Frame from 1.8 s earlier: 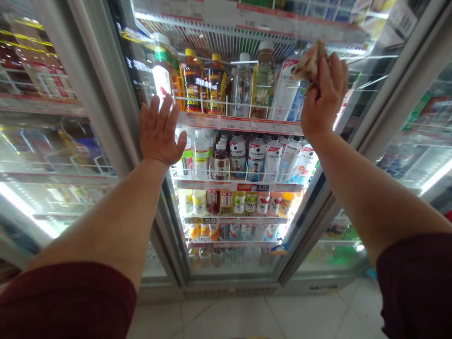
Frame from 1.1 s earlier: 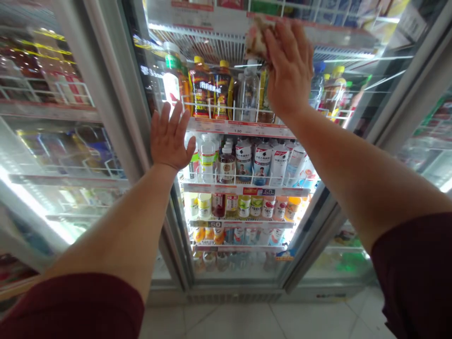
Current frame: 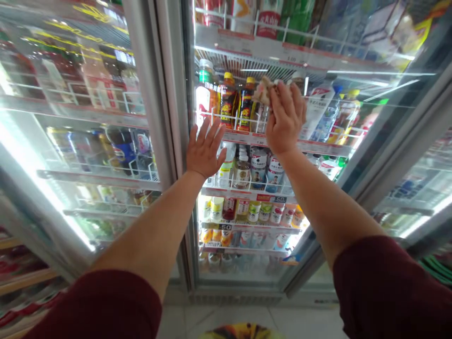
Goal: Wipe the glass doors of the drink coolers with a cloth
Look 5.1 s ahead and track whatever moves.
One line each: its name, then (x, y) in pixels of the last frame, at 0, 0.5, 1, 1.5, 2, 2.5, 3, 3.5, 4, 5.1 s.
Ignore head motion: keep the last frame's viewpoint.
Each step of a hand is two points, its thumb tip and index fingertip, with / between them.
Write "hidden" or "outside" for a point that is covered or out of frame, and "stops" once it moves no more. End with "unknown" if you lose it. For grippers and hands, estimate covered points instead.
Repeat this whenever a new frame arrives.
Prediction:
beige patterned cloth: (266, 92) (242, 158) (266, 159) (317, 152) (368, 136) (378, 93) (307, 92) (246, 130) (252, 82) (235, 165)
right hand: (269, 113)/(263, 88) (259, 163)/(245, 152) (277, 166)/(268, 154) (311, 167)/(316, 150) (350, 152)/(368, 134) (351, 125)/(374, 99) (306, 119)/(310, 94) (261, 134)/(253, 115) (257, 100)/(253, 79) (251, 171)/(235, 158)

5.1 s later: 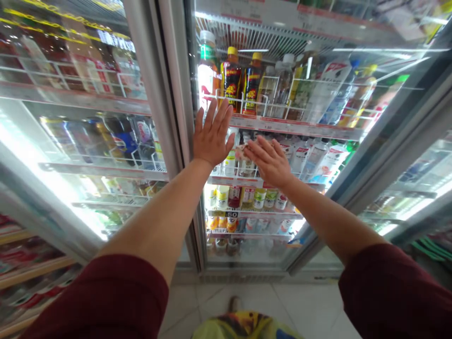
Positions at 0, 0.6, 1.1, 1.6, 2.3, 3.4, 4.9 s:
beige patterned cloth: (242, 152) (285, 113) (303, 55) (309, 92) (339, 124) (292, 169) (304, 169)
left hand: (232, 135)/(233, 104) (234, 138)/(232, 103) (232, 138)/(232, 105) (232, 137)/(232, 106) (232, 136)/(232, 104) (226, 186)/(225, 171) (224, 186)/(221, 171)
right hand: (259, 157)/(242, 144) (286, 135)/(277, 116) (305, 77)/(304, 55) (321, 102)/(321, 83) (335, 141)/(339, 124) (301, 177)/(295, 166) (304, 182)/(304, 169)

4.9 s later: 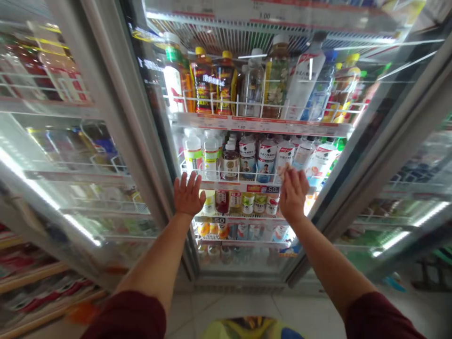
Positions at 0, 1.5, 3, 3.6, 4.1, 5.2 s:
beige patterned cloth: (285, 171) (221, 188) (235, 197) (255, 184) (246, 174) (280, 189)
right hand: (285, 186)/(284, 171) (238, 194)/(227, 181) (248, 200)/(234, 191) (266, 195)/(259, 182) (255, 188)/(247, 173) (283, 200)/(280, 187)

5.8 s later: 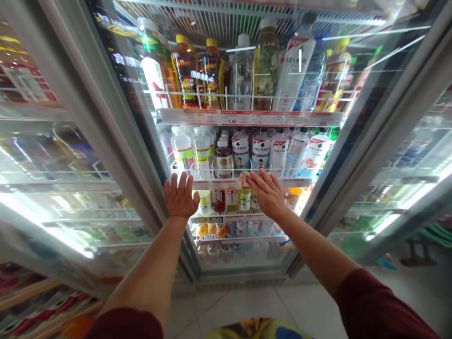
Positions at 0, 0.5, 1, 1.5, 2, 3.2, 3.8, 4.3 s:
beige patterned cloth: (245, 180) (228, 166) (204, 117) (212, 87) (188, 135) (169, 141) (181, 198) (178, 206)
left hand: (197, 192)/(191, 176) (196, 192)/(190, 176) (197, 192)/(191, 176) (197, 192)/(193, 176) (224, 167)/(217, 131) (200, 143)/(200, 124) (192, 194)/(196, 194) (188, 203)/(190, 201)
right hand: (259, 187)/(246, 175) (244, 176)/(229, 163) (222, 136)/(201, 118) (229, 117)/(210, 93) (213, 152)/(210, 118) (286, 163)/(283, 146) stops

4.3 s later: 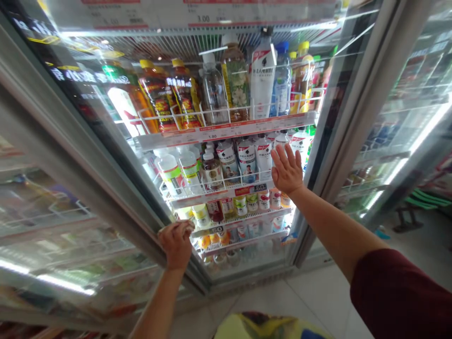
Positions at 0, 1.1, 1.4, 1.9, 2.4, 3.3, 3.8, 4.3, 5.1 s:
beige patterned cloth: (174, 229) (177, 117) (218, 150) (227, 142) (219, 117) (240, 120) (222, 86) (198, 105) (231, 154)
left hand: (183, 224)/(185, 221) (207, 132)/(205, 124) (229, 145)/(230, 141) (238, 142)/(244, 139) (233, 131)/(244, 121) (247, 133)/(266, 119) (240, 120)/(259, 102) (224, 135)/(239, 117) (223, 156)/(236, 155)
right hand: (271, 167)/(267, 150) (271, 167)/(266, 151) (272, 167)/(270, 150) (272, 167)/(268, 150) (272, 167)/(269, 150) (289, 154)/(293, 133) stops

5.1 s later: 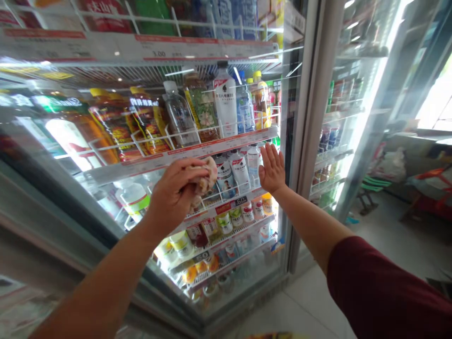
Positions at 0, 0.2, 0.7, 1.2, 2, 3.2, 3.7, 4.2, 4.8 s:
beige patterned cloth: (203, 178) (197, 175) (182, 146) (197, 152) (186, 133) (211, 126) (204, 125) (219, 144) (233, 161)
left hand: (195, 182)/(209, 178) (191, 176)/(205, 169) (188, 175)/(202, 154) (203, 173)/(216, 160) (195, 161)/(208, 145) (208, 153)/(227, 139) (203, 157)/(223, 142) (208, 164)/(229, 153) (215, 170)/(238, 164)

